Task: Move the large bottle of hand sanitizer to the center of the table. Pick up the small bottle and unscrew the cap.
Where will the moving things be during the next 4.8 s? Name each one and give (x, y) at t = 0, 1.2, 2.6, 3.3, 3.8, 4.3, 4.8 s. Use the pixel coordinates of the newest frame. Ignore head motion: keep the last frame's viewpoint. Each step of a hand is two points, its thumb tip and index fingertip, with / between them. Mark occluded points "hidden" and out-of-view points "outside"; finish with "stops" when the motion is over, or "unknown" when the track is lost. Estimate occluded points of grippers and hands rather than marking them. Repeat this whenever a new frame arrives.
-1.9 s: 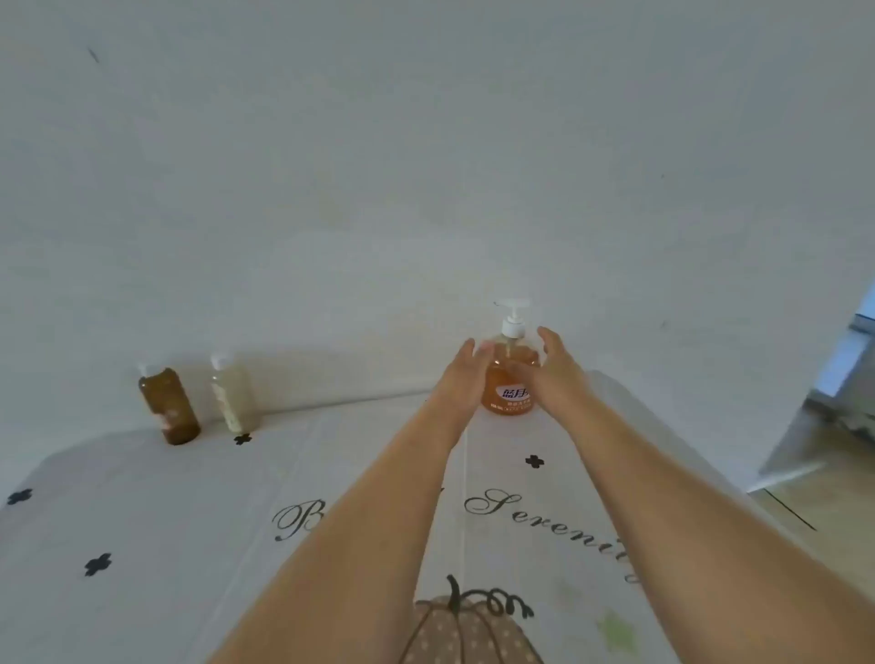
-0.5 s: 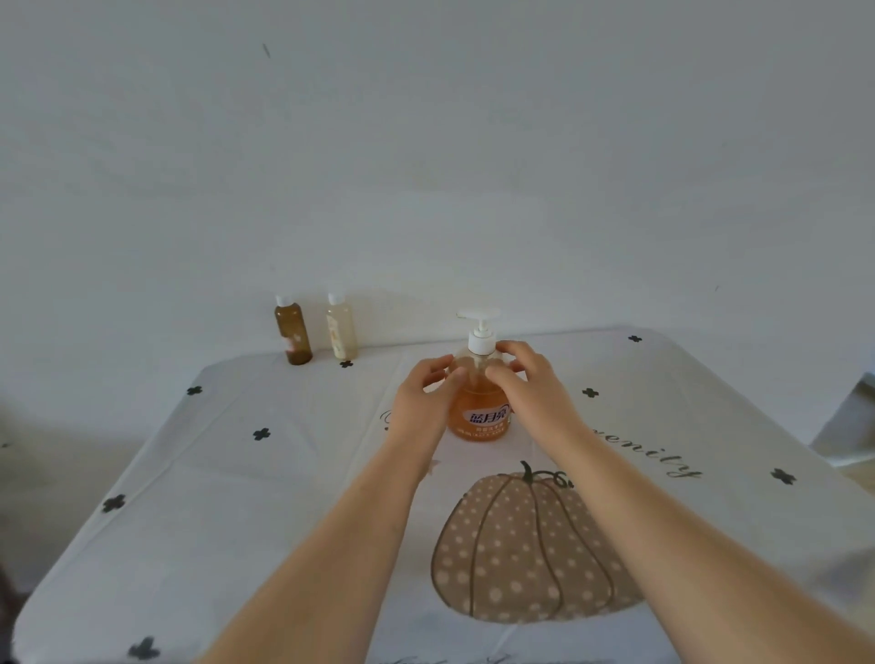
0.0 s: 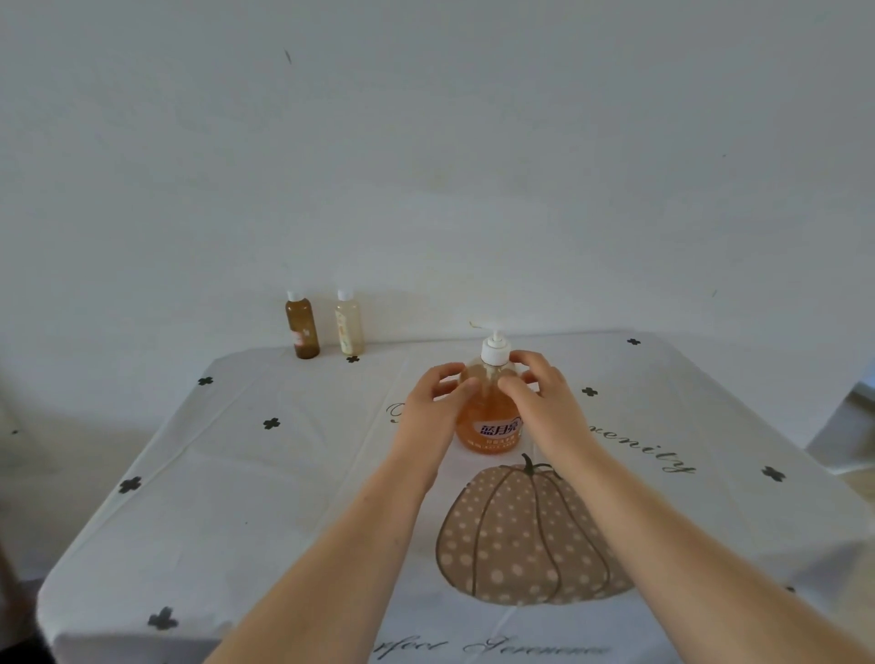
small clear bottle: (349, 327) (349, 327) (367, 402) (375, 384) (377, 381) (392, 372) (394, 370)
small white bottle cap: (344, 293) (344, 293) (370, 369) (416, 376) (415, 366) (433, 357) (437, 353)
left hand: (474, 377)/(468, 366) (339, 333)/(340, 324) (384, 401)/(367, 377) (399, 406)/(381, 372) (397, 396)/(384, 368) (413, 388)/(400, 351) (417, 386)/(402, 347)
right hand: (501, 373)/(503, 350) (367, 322)/(372, 307) (401, 355)/(391, 379) (417, 346)/(423, 391) (414, 332)/(421, 348) (426, 328)/(437, 361) (432, 345)/(426, 344)

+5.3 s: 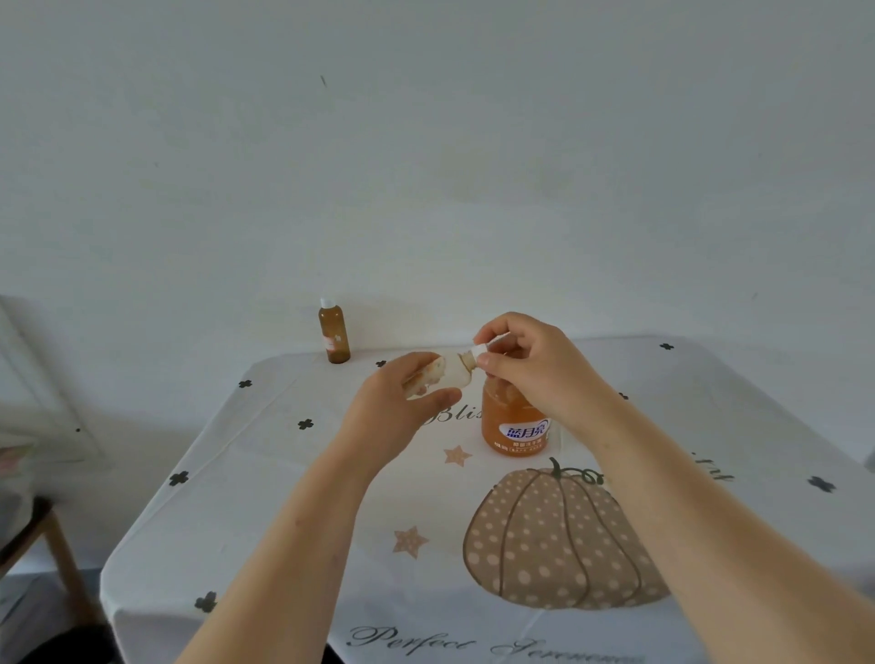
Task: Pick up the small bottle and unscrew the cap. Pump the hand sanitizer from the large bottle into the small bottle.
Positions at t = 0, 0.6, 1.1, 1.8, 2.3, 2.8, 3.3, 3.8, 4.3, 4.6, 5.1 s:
small clear bottle: (436, 375) (447, 383) (451, 382) (467, 356) (457, 351) (450, 348) (451, 353) (451, 350) (452, 349) (452, 350) (450, 356)
small white bottle cap: (480, 353) (602, 399) hidden hidden hidden hidden hidden hidden hidden hidden hidden
left hand: (456, 389)/(441, 360) (462, 384)/(439, 368) (464, 385)/(442, 370) (482, 359)/(459, 325) (472, 363)/(460, 321) (453, 364)/(442, 343) stops
right hand: (478, 353)/(474, 346) (600, 400)/(594, 389) (597, 417)/(595, 394) (519, 280)/(508, 288) (507, 321)/(496, 324) (518, 324)/(518, 331) (508, 322)/(503, 330) (497, 292)/(502, 318) (511, 304)/(501, 322) (520, 316)/(509, 314) (521, 326)/(504, 309)

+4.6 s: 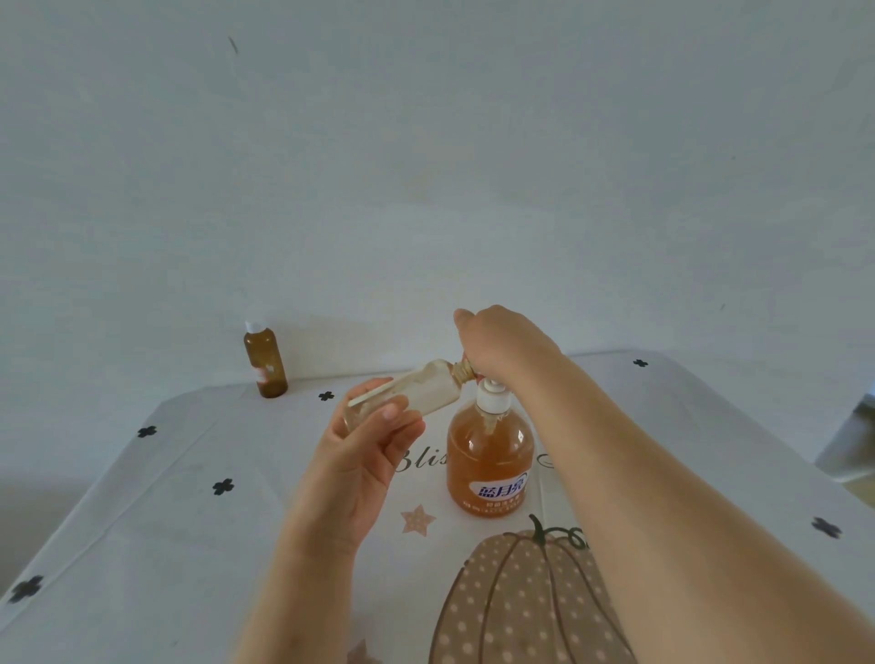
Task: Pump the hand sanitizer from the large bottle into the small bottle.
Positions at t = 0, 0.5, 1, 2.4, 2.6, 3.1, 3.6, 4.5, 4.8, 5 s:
left hand: (401, 415)/(394, 384) (402, 410)/(394, 384) (405, 406)/(391, 382) (398, 399)/(395, 373) (396, 394)/(395, 371) (397, 382)/(402, 374) (391, 382)/(398, 366) (390, 383)/(394, 370) (390, 385)/(396, 369) (391, 384)/(391, 360)
right hand: (488, 342)/(475, 340) (490, 354)/(469, 332) (480, 331)/(468, 344) (481, 335)/(472, 359) (480, 334)/(470, 355) (477, 333)/(464, 339) (465, 309)/(464, 353) (474, 322)/(467, 353) (466, 316)/(465, 355) (457, 301)/(467, 350)

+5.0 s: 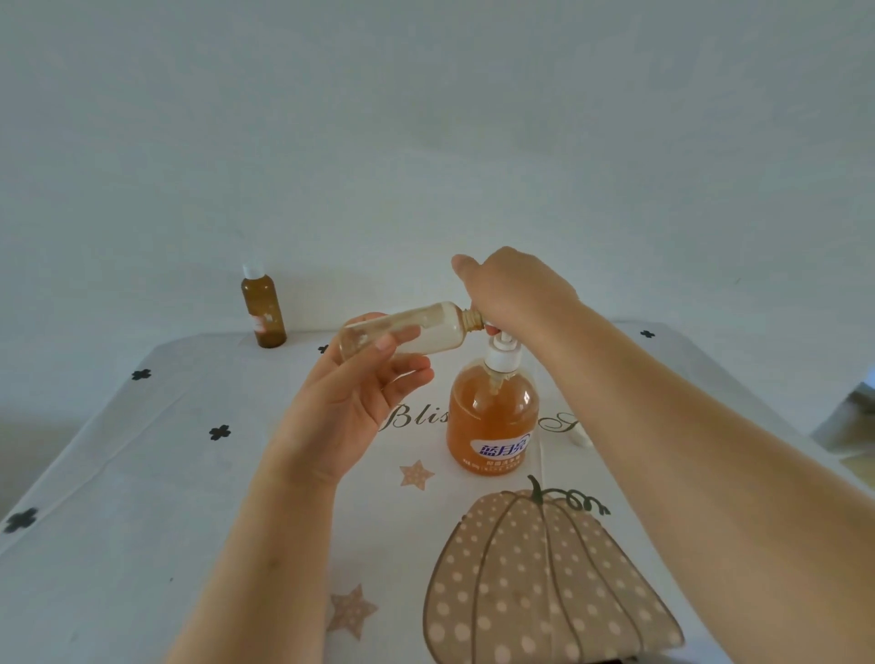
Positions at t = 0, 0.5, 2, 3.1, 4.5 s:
right hand: (470, 254)/(476, 307) (464, 286)/(469, 312) (468, 283)/(470, 316) (476, 259)/(476, 308) (474, 274)/(472, 301)

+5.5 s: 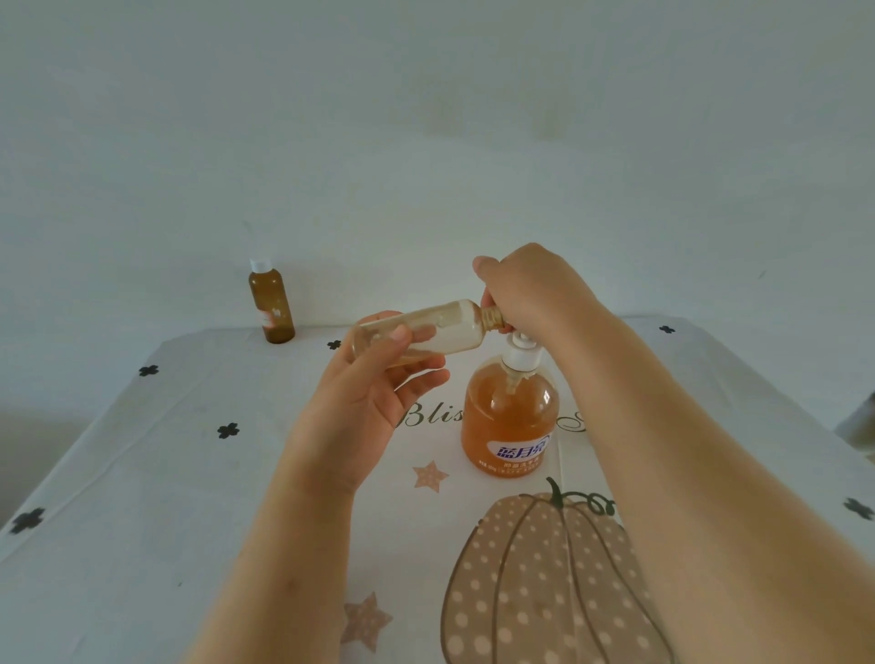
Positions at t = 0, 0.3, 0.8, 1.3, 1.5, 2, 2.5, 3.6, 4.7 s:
right hand: (487, 264)/(486, 303) (481, 270)/(482, 307) (486, 271)/(484, 308) (483, 251)/(487, 301) (488, 265)/(487, 307) (485, 269)/(484, 311) (479, 254)/(483, 305) (486, 241)/(487, 294) (497, 261)/(482, 306)

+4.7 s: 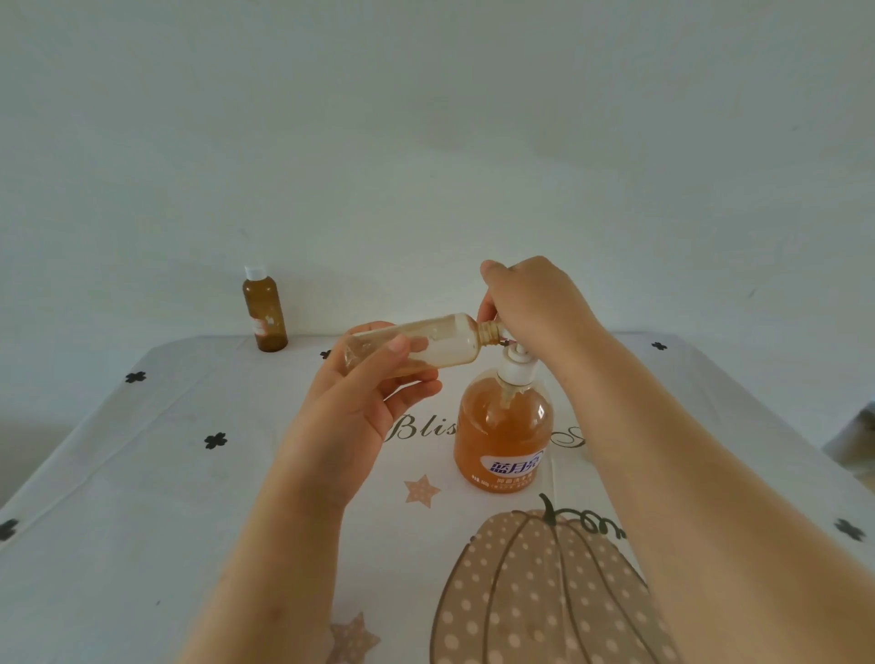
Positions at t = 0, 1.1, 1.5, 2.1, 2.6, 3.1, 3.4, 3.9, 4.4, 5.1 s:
right hand: (495, 274)/(478, 318) (487, 280)/(475, 324) (478, 274)/(480, 319) (483, 282)/(474, 331) (484, 276)/(479, 319) (486, 286)/(482, 328) (498, 303)/(482, 319) (486, 279)/(481, 321) (482, 268)/(481, 316) (488, 275)/(484, 320)

